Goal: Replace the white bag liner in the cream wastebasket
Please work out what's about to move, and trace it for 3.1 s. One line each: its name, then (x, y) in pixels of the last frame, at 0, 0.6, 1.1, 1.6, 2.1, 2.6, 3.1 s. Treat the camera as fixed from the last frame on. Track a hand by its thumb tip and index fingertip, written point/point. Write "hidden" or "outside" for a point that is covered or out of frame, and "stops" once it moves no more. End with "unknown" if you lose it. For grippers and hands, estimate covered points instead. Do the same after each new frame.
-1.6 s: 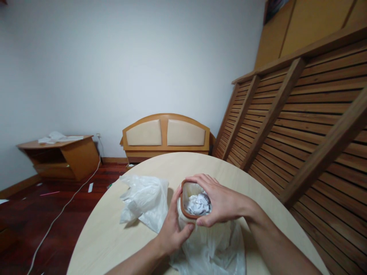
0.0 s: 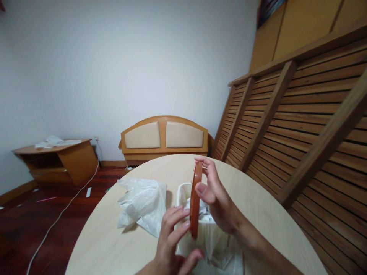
brown rim ring: (196, 199) (181, 195) (190, 215) (195, 199) stops
white bag liner holding crumpled paper: (208, 247) (208, 247) (208, 247) (200, 246) (199, 245) (197, 246) (195, 249)
left hand: (196, 251)/(188, 224) (156, 196)/(160, 189) (166, 197)/(172, 197) (174, 205)/(176, 188) (173, 207)/(178, 190) (176, 210)/(181, 194) (165, 197)/(167, 184)
right hand: (194, 182)/(194, 160) (191, 228)/(184, 166) (197, 260)/(174, 189) (197, 231)/(185, 182) (198, 233)/(183, 184) (195, 236)/(183, 185) (195, 231)/(188, 190)

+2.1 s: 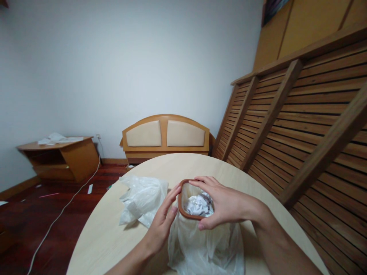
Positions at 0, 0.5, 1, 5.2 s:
cream wastebasket: (199, 225) (198, 225) (198, 223) (144, 166)
brown rim ring: (198, 199) (198, 201) (200, 199) (143, 156)
white bag liner holding crumpled paper: (205, 244) (203, 245) (200, 248) (147, 171)
crumpled empty white plastic bag: (143, 200) (143, 200) (143, 200) (130, 206)
left hand: (176, 205)/(180, 189) (179, 208)/(183, 193) (167, 195)/(169, 182) outside
right hand: (201, 231)/(186, 183) (198, 234)/(186, 184) (198, 230)/(191, 189) (131, 240)/(126, 216)

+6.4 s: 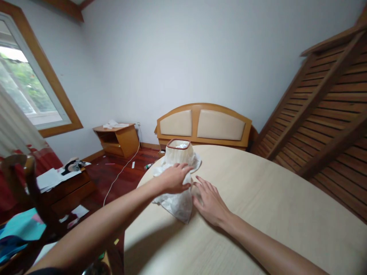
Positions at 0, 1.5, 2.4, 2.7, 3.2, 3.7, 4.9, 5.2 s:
cream wastebasket: (179, 154) (179, 154) (179, 154) (179, 154) (179, 154) (179, 154) (192, 158) (213, 165)
brown rim ring: (179, 144) (179, 144) (179, 144) (179, 144) (179, 144) (179, 144) (188, 147) (210, 152)
white bag liner holding crumpled paper: (181, 158) (181, 158) (181, 158) (181, 158) (181, 158) (181, 158) (195, 166) (214, 175)
crumpled empty white plastic bag: (175, 195) (187, 187) stops
left hand: (187, 186)/(193, 168) (233, 204)/(234, 194) unknown
right hand: (194, 197)/(192, 185) (235, 204)/(235, 190) (236, 203)/(238, 188) (236, 203)/(238, 189) unknown

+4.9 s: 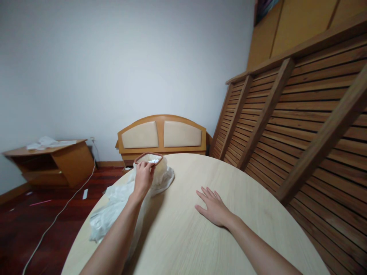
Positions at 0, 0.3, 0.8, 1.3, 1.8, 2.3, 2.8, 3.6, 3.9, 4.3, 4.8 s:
cream wastebasket: (154, 171) (174, 174) (194, 190) (196, 211) (197, 214) (197, 217) (196, 217) (197, 217) (197, 217) (199, 219) (200, 219)
brown rim ring: (149, 160) (170, 162) (192, 174) (196, 190) (196, 192) (196, 194) (196, 194) (196, 193) (196, 193) (200, 194) (201, 195)
white bag liner holding crumpled paper: (158, 178) (176, 184) (196, 204) (199, 230) (200, 234) (198, 237) (198, 236) (198, 237) (198, 237) (201, 238) (202, 238)
left hand: (154, 167)/(156, 165) (172, 172)/(175, 170) (191, 189)/(190, 189) (195, 209)/(194, 191) (200, 217)/(199, 176) (198, 220)/(193, 192) (196, 218)/(192, 192) (197, 217)/(191, 193) (197, 217)/(191, 193) (203, 222)/(196, 195) (203, 222)/(197, 196)
right hand: (195, 206)/(197, 192) (195, 206)/(197, 192) (216, 184)/(213, 181) (212, 210)/(208, 172) (204, 218)/(205, 174) (200, 219)/(201, 177) (199, 218)/(205, 176) (199, 218)/(204, 176) (202, 221)/(201, 176) (211, 218)/(205, 173) (211, 220)/(206, 172)

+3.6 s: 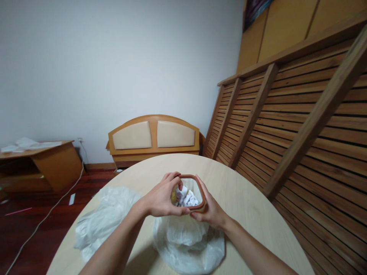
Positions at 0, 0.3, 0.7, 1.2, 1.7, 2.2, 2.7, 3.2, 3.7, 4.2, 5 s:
brown rim ring: (188, 192) (187, 193) (190, 193) (191, 193) (192, 193) (193, 193) (192, 193) (191, 194) (193, 192) (196, 186) (195, 175)
left hand: (188, 216)/(182, 193) (188, 215)/(182, 193) (193, 221)/(187, 194) (193, 221)/(188, 195) (194, 220)/(187, 196) (195, 219)/(188, 196) (196, 220)/(188, 197) (195, 221)/(188, 195) (197, 220)/(192, 192) (186, 206)/(184, 190) (187, 187)/(187, 180)
right hand: (190, 217)/(196, 175) (192, 219)/(192, 175) (201, 216)/(196, 172) (201, 218)/(197, 172) (201, 215)/(198, 171) (199, 212)/(198, 171) (202, 213)/(199, 171) (203, 217)/(199, 172) (206, 212)/(197, 172) (212, 205)/(206, 184) (209, 188)/(206, 189)

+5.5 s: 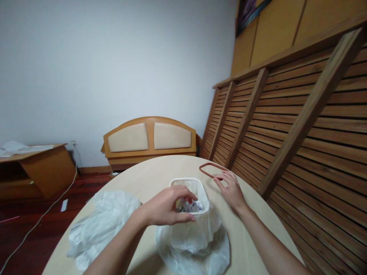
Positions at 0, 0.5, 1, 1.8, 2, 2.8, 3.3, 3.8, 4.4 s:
cream wastebasket: (191, 216) (190, 211) (190, 209) (190, 209) (191, 209) (183, 195) (181, 190) stops
brown rim ring: (215, 171) (222, 180) (225, 179) (229, 179) stops
white bag liner holding crumpled paper: (193, 236) (191, 232) (191, 230) (192, 230) (193, 230) (187, 212) (182, 205) (181, 202) (180, 201)
left hand: (197, 221)/(197, 204) (196, 213)/(194, 212) (198, 212)/(193, 210) (197, 212)/(194, 206) (185, 209)/(187, 200) (171, 204)/(172, 186) (177, 240)/(178, 238) (169, 224)/(173, 225) (172, 221)/(172, 219)
right hand: (214, 178)/(214, 179) (219, 183)/(218, 184) (222, 186)/(220, 185) (225, 186)/(220, 181) (218, 177)/(215, 176) (194, 190)/(189, 185) (192, 193)/(190, 176) (183, 224)/(181, 217) (187, 209)/(186, 210)

